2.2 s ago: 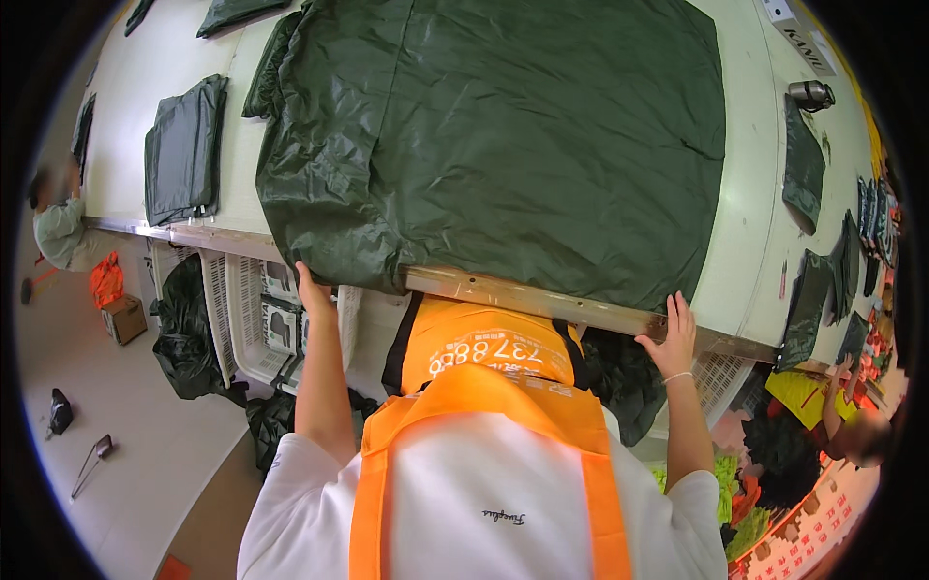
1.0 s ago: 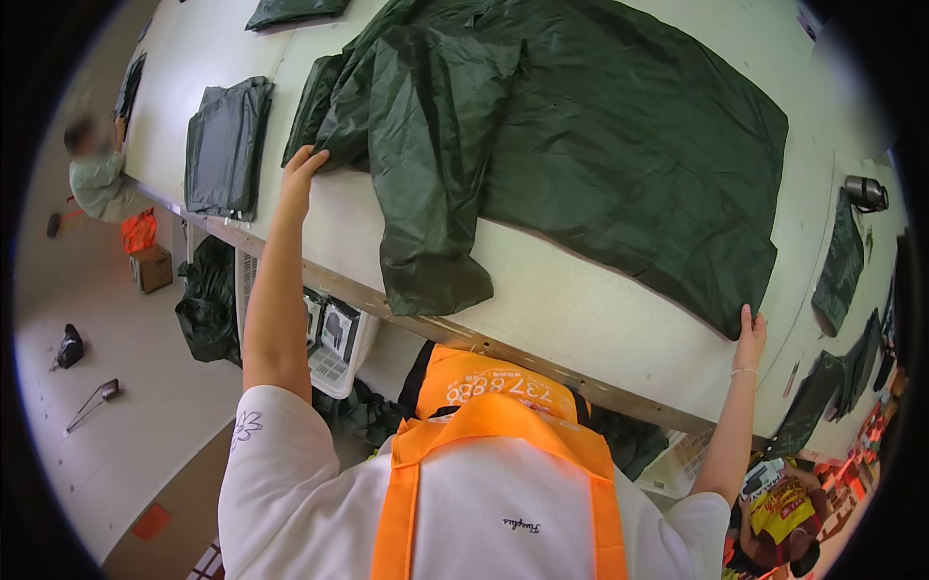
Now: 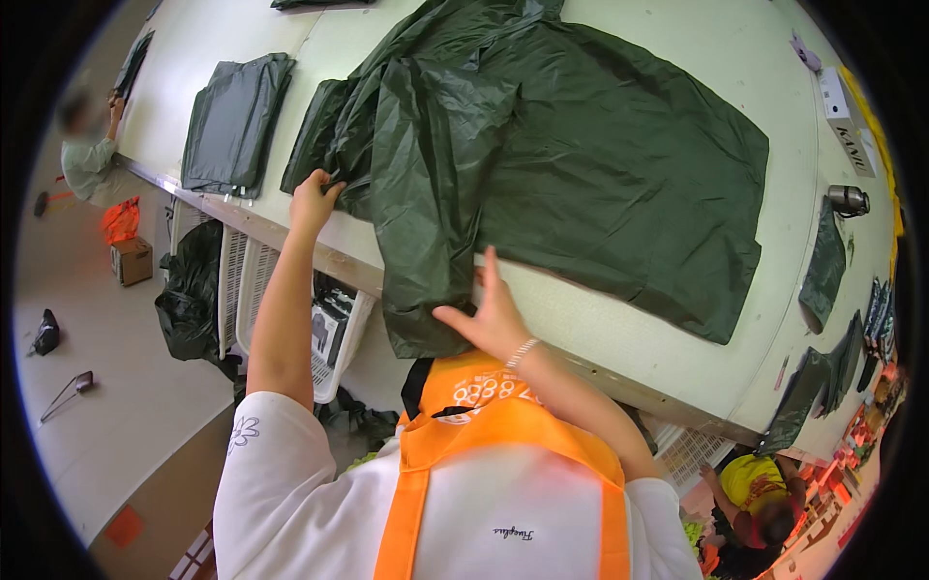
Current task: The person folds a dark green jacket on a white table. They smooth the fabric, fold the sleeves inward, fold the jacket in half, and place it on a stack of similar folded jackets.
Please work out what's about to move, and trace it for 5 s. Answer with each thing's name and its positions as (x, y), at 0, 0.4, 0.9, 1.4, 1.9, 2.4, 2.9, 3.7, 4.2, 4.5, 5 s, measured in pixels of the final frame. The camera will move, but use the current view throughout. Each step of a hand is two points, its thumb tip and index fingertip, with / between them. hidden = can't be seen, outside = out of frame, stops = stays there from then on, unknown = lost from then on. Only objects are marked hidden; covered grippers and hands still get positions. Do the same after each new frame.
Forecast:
dark green jacket: (537, 181) (545, 161) (592, 166) (579, 153) (562, 156) (594, 157) (549, 206) (488, 200) (520, 214) (577, 229) (570, 226)
left hand: (342, 184)/(326, 182) (336, 188)/(324, 183) (540, 191)/(564, 155) (454, 195)/(465, 140) (483, 13)/outside (394, 53)/(378, 40) (379, 223)/(370, 187) (441, 253)/(417, 232) (396, 131)/(386, 108) (375, 136)/(381, 124) (499, 193)/(468, 133)
right hand: (459, 305)/(496, 250) (702, 293)/(703, 250) (755, 273)/(751, 278) (695, 269)/(710, 240) (715, 117)/(706, 81) (757, 221)/(757, 181) (675, 324)/(680, 290) outside (852, 490)/(860, 480) (824, 527)/(833, 521) (772, 276)/(768, 278)

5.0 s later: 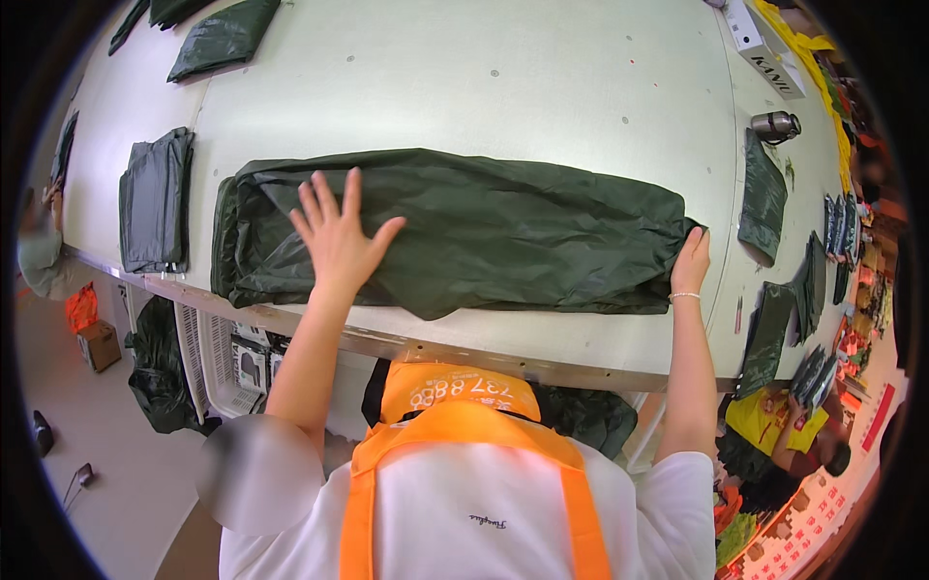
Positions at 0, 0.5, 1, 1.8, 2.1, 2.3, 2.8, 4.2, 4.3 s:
dark green jacket: (457, 232) (476, 226) (472, 210) (452, 227) (404, 221) (405, 220) (400, 222) (328, 236) (325, 238)
right hand: (696, 227)/(694, 229) (649, 232)/(670, 209) (618, 233)/(632, 208) (530, 241)/(555, 210) (472, 235)/(483, 199) (499, 224)/(522, 191) (496, 220)/(525, 182) (265, 31)/(275, 30) (261, 32)/(270, 30)

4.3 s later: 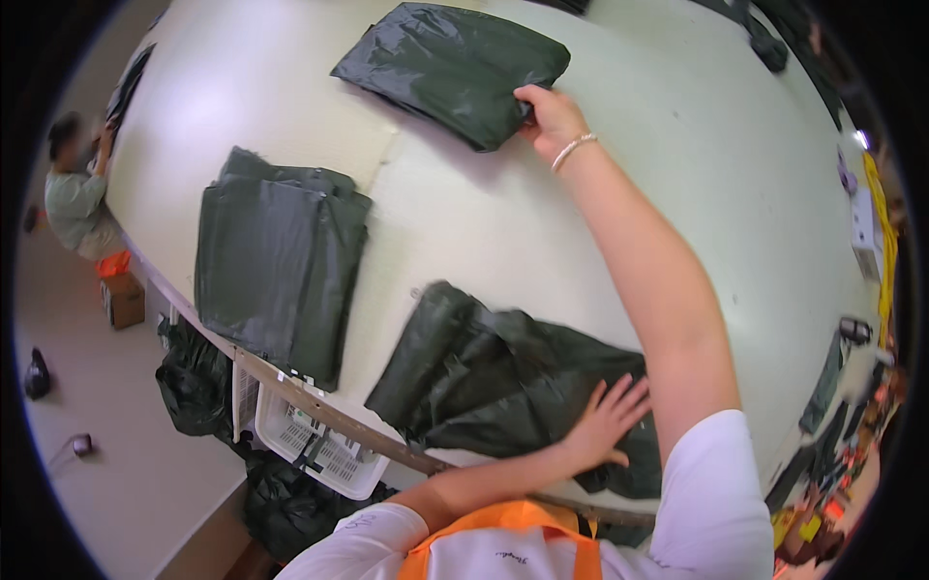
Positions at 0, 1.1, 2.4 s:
dark green jacket: (523, 391) (506, 378) (650, 433)
folded dark green garment: (454, 71) (654, 454) hidden
left hand: (625, 464)/(649, 397) (489, 343)/(486, 310) (625, 477)/(629, 479)
right hand: (513, 89)/(515, 87) (703, 429)/(736, 404) (711, 414)/(714, 387)

